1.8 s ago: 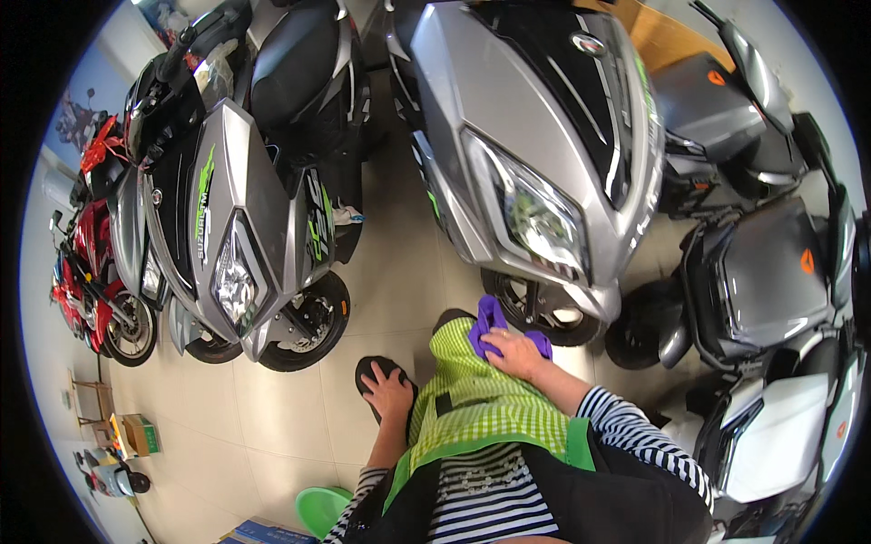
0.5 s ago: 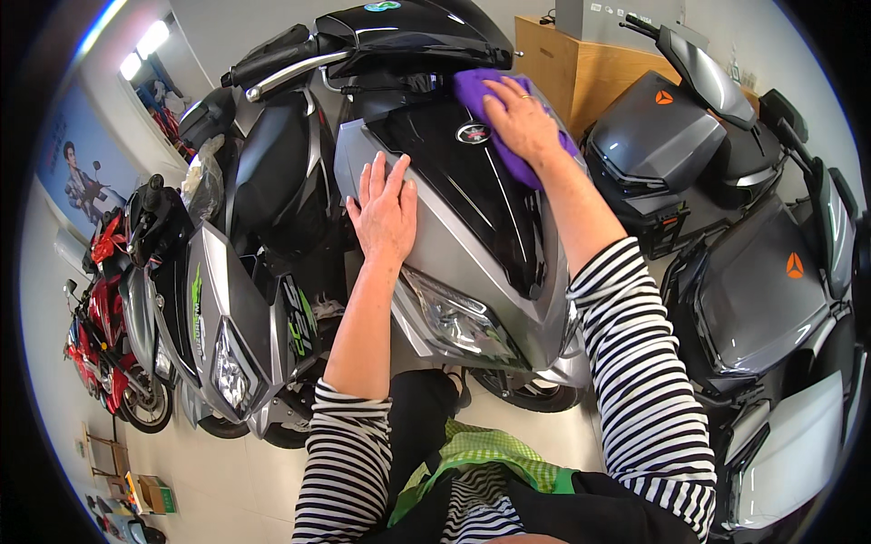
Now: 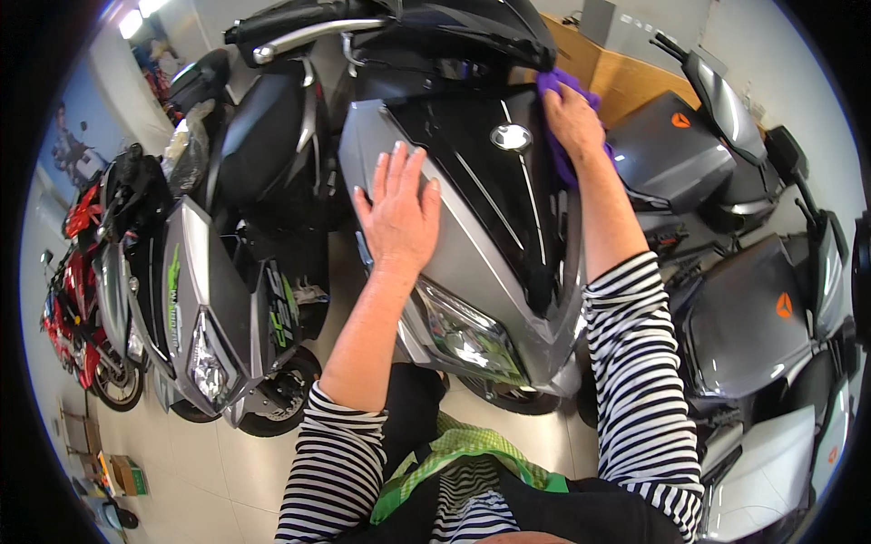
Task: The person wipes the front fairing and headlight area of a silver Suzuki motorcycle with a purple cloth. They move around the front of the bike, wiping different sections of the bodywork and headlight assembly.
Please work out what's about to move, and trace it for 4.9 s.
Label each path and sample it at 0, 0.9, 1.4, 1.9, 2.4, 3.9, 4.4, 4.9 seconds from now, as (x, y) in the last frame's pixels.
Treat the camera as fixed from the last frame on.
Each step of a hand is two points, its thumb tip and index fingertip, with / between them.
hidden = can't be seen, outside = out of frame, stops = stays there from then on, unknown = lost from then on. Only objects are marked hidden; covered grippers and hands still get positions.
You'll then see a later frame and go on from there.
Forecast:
purple cloth: (566, 120) (490, 122) (581, 137) (576, 268) (498, 198) (543, 232) (588, 196) (534, 330)
left hand: (431, 186)/(418, 153) (429, 185)/(418, 155) (425, 180)/(420, 150) (416, 175)/(409, 147) (413, 175)/(407, 142) (410, 178)/(408, 148) (428, 179)/(420, 150) (427, 373)/(417, 346)
right hand: (551, 91)/(558, 85) (459, 112)/(458, 88) (559, 74)/(560, 70) (548, 284)/(563, 246) (443, 188)/(448, 144) (510, 238)/(531, 195) (572, 184)/(590, 162) (511, 349)/(527, 315)

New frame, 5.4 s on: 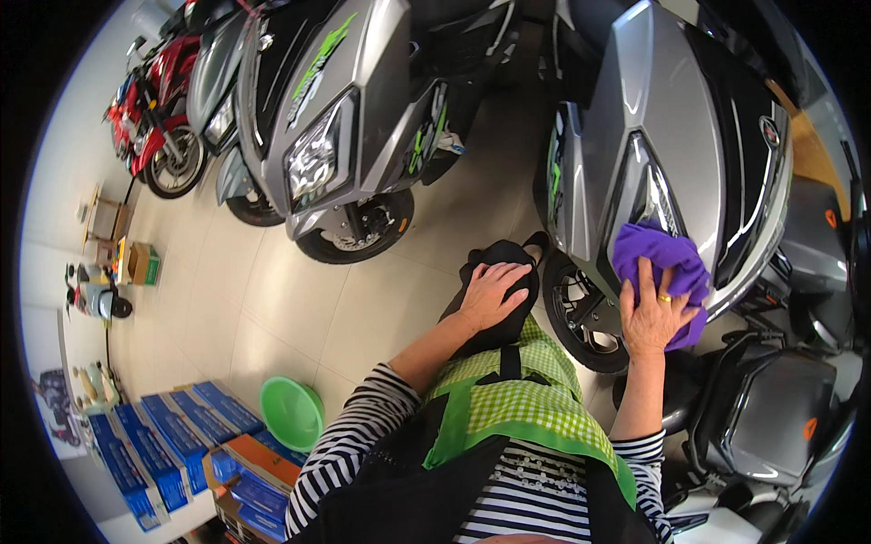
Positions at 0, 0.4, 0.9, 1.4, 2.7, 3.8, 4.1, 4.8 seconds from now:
purple cloth: (660, 275) (655, 237) (683, 196) (669, 47) (665, 50) (580, 226) (565, 166) (555, 201)
left hand: (524, 294)/(527, 268) (618, 294)/(627, 235) (701, 225)/(693, 162) (673, 25)/(658, 5) (670, 5)/(650, 9) (590, 227)/(576, 186) (574, 148)/(566, 121) (560, 176)/(563, 168)
right hand: (629, 284)/(642, 257) (618, 248)/(635, 206) (728, 224)/(736, 183) (722, 164)/(742, 130) (715, 164)/(734, 142) (719, 161)/(736, 135) stops

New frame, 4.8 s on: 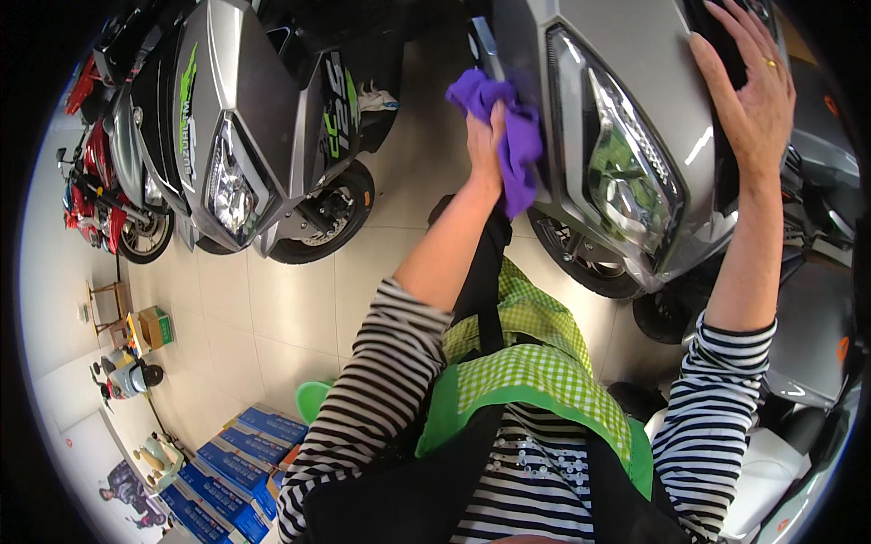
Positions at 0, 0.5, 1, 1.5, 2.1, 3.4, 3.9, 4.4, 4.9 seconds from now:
purple cloth: (501, 133) (540, 61) (622, 197) (546, 23) (696, 50) outside (773, 84) (729, 208) (758, 13)
left hand: (496, 104)/(500, 93) (523, 15)/outside (611, 257)/(630, 230) (563, 36)/outside (735, 69)/(727, 27) (685, 10)/outside (689, 15)/outside (687, 14)/outside (674, 20)/outside
right hand: (695, 40)/(709, 3) (700, 35)/(717, 10) (719, 33)/(719, 16) (739, 40)/(737, 19) unknown

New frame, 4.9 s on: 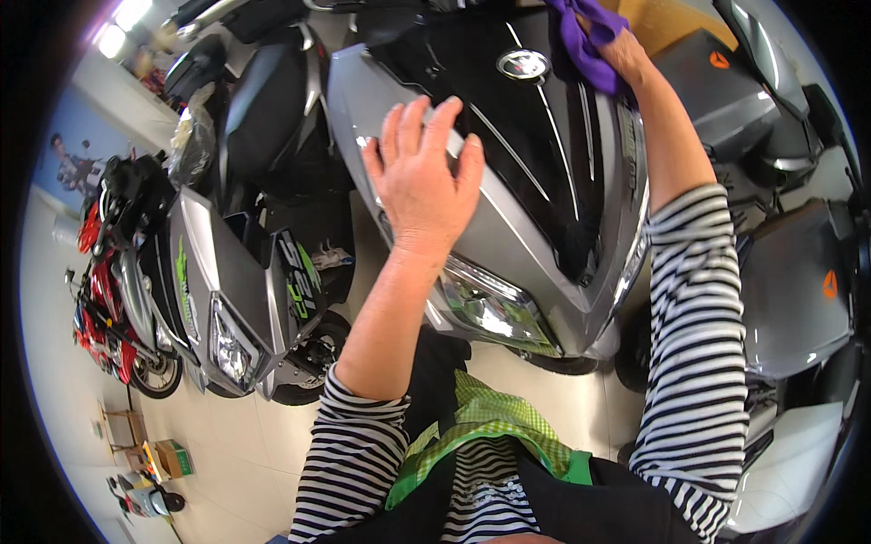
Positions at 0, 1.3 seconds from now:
purple cloth: (591, 41) (609, 204)
left hand: (472, 143)/(453, 108) (453, 132)/(435, 95)
right hand: (574, 32)/(563, 11) (566, 212)/(591, 197)

